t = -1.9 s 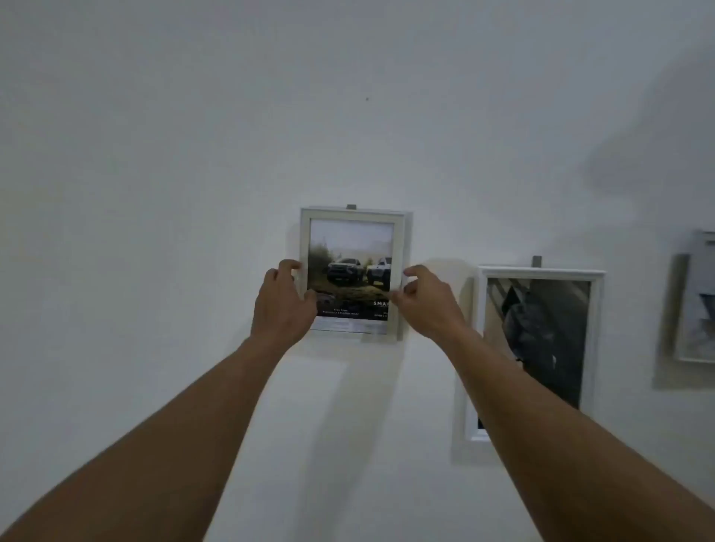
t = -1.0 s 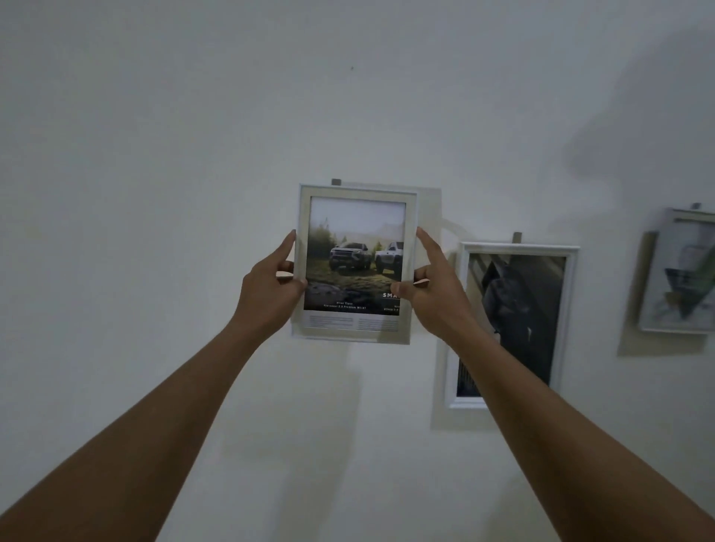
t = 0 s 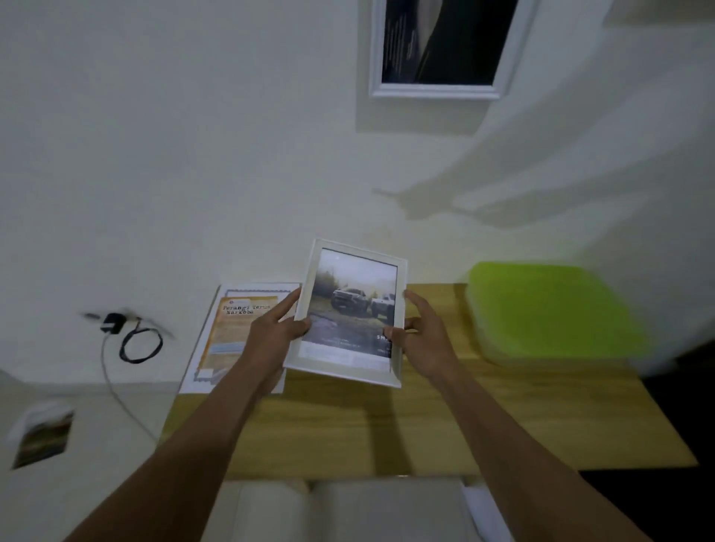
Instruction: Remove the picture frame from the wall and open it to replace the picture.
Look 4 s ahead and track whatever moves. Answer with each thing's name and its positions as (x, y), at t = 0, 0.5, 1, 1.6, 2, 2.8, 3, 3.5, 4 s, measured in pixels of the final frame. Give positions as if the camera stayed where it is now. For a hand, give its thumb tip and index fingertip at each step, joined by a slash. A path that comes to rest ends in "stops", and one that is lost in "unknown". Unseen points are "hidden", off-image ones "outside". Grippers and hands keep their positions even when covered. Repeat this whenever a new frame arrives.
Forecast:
gray-white picture frame: (350, 312) (360, 347) (388, 335) (372, 370) (371, 377) stops
brown backing board: hidden hidden (385, 333) (372, 370) (371, 377) stops
picture of pickup trucks: (351, 308) (362, 349) hidden hidden hidden hidden hidden hidden hidden
left hand: (310, 325)/(306, 289) (333, 370)/(336, 320) (403, 371)/(391, 337) (345, 381)/(327, 345) (350, 383)/(334, 346) (343, 421)/(332, 357) stops
right hand: (385, 332)/(401, 294) (356, 300)/(369, 285) (405, 306)/(415, 278) (400, 357)/(403, 323) (391, 374)/(411, 337) (377, 420)/(373, 398) (377, 425)/(372, 420) (382, 430)/(375, 425) (387, 394)/(388, 373)

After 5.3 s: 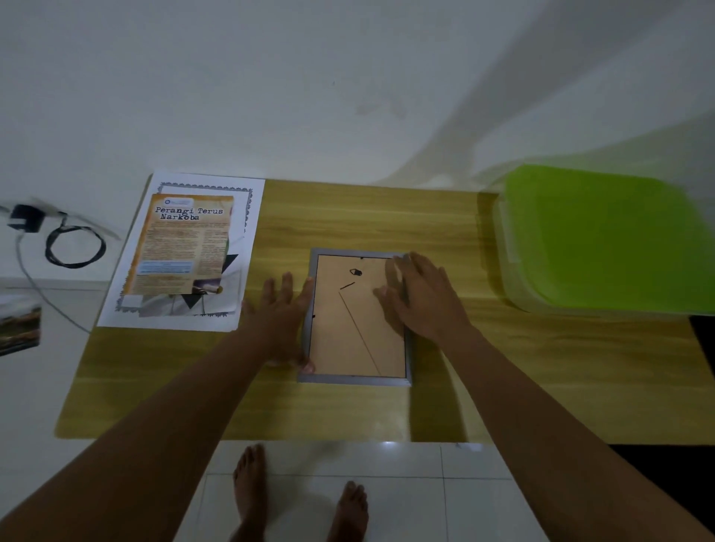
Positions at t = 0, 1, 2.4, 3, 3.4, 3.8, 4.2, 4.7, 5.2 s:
brown backing board: (356, 315) (356, 315) (356, 315) (356, 315) (354, 314) (359, 300) (407, 249) (432, 246) (447, 235)
right hand: (386, 285)/(396, 258) (368, 248)/(366, 248) (315, 307)/(341, 273) (342, 317)/(373, 288) (352, 312)/(380, 298) (357, 297)/(384, 281) (404, 245)/(424, 240) (409, 250)/(425, 243) (429, 241)/(444, 231)

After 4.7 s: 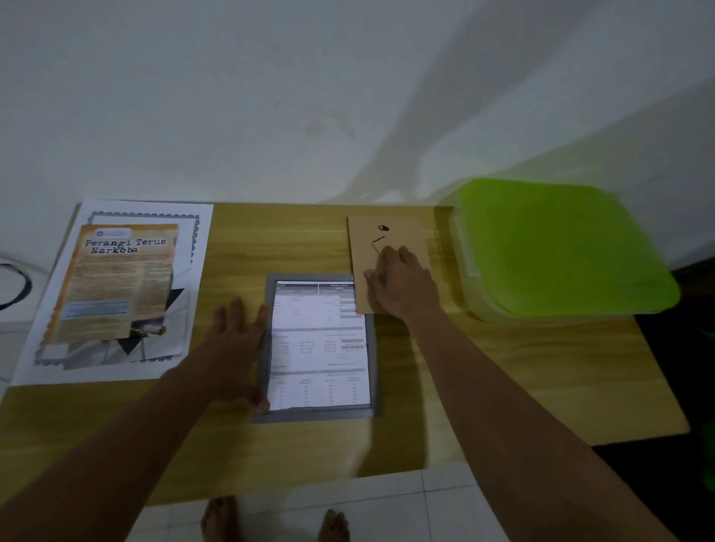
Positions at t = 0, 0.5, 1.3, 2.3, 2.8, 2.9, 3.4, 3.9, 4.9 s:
brown backing board: (392, 265) (406, 252) stops
picture of pickup trucks: (320, 345) (320, 345) (319, 345) (309, 339) (316, 334) (317, 335) (338, 319) (425, 377) (467, 400)
left hand: (272, 408)/(261, 298) (272, 410)/(261, 300) (283, 395)/(264, 303) (309, 354)/(270, 300) (283, 317)/(277, 291) (281, 306)/(285, 293) (315, 330)/(301, 286) (396, 379)/(398, 311) (440, 399)/(423, 358)
right hand: (370, 270)/(385, 261) (389, 259)/(404, 248) (315, 344)/(335, 293) (310, 341)/(330, 287) (311, 325)/(320, 306) (306, 321)/(310, 309) (358, 309)/(360, 264) (457, 375)/(463, 326) (472, 401)/(483, 374)

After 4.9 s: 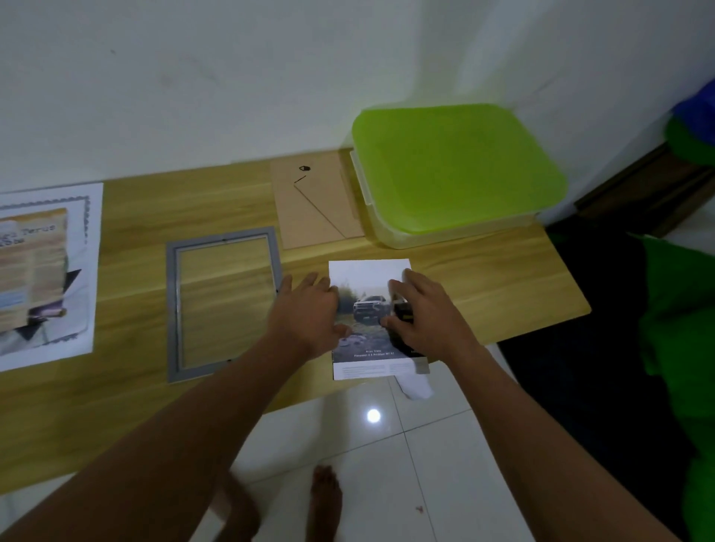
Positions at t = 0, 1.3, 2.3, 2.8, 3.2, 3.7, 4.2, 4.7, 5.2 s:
orange flyer with blue-green reverse: (20, 270) (20, 270) (38, 273) (28, 275) (23, 277) (15, 269) (36, 241) (150, 251) (237, 293)
left hand: (351, 324)/(335, 291) (278, 286)/(263, 263) outside outside outside outside outside (59, 261)/(47, 218) (178, 297)/(161, 254)
right hand: (384, 320)/(395, 295) (328, 283)/(333, 246) (12, 300)/(37, 275) outside/(24, 268) outside/(12, 275) outside/(16, 278) outside (137, 223)/(132, 182) (257, 269)/(250, 248)

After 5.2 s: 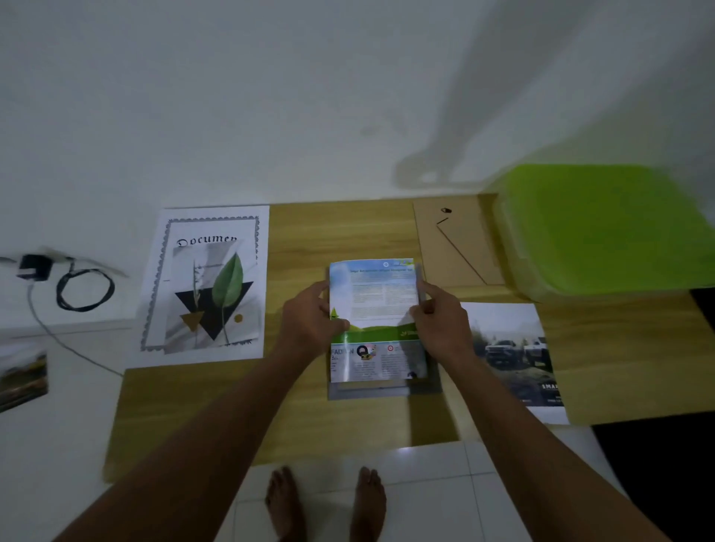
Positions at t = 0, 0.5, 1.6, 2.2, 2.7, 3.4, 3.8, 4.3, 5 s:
brown backing board: (457, 240) (457, 240) (457, 240) (455, 240) (454, 236) (410, 270) (389, 321) (382, 321) (379, 323)
left hand: (348, 323)/(333, 280) (352, 338)/(346, 293) (343, 333)/(330, 285) (336, 336)/(330, 281) (338, 335)/(329, 282) (333, 336)/(330, 282) stops
right hand: (418, 308)/(410, 286) (395, 338)/(400, 305) (390, 334)/(401, 294) (453, 248)/(471, 237) (453, 234)/(473, 229) (407, 269)/(431, 260) (388, 320)/(407, 313) (380, 318)/(403, 311) (375, 321)/(395, 305)

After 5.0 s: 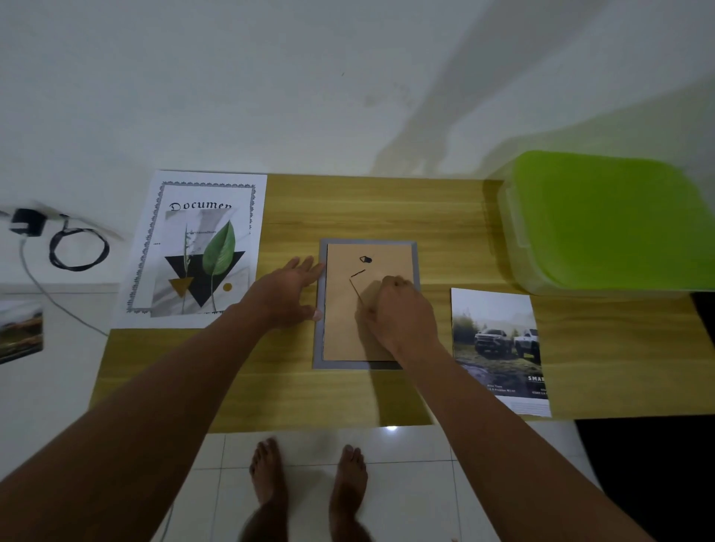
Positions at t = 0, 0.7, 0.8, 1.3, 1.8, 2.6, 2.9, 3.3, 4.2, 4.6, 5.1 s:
right hand: (364, 299)/(386, 285) (363, 298)/(386, 287) (361, 298)/(383, 287) (360, 297)/(388, 281) (357, 297)/(383, 270) (353, 299)/(387, 259) (351, 294)/(379, 258) (351, 294)/(383, 258) (357, 293)/(384, 270) (361, 289)/(383, 274) (347, 294)/(378, 270)

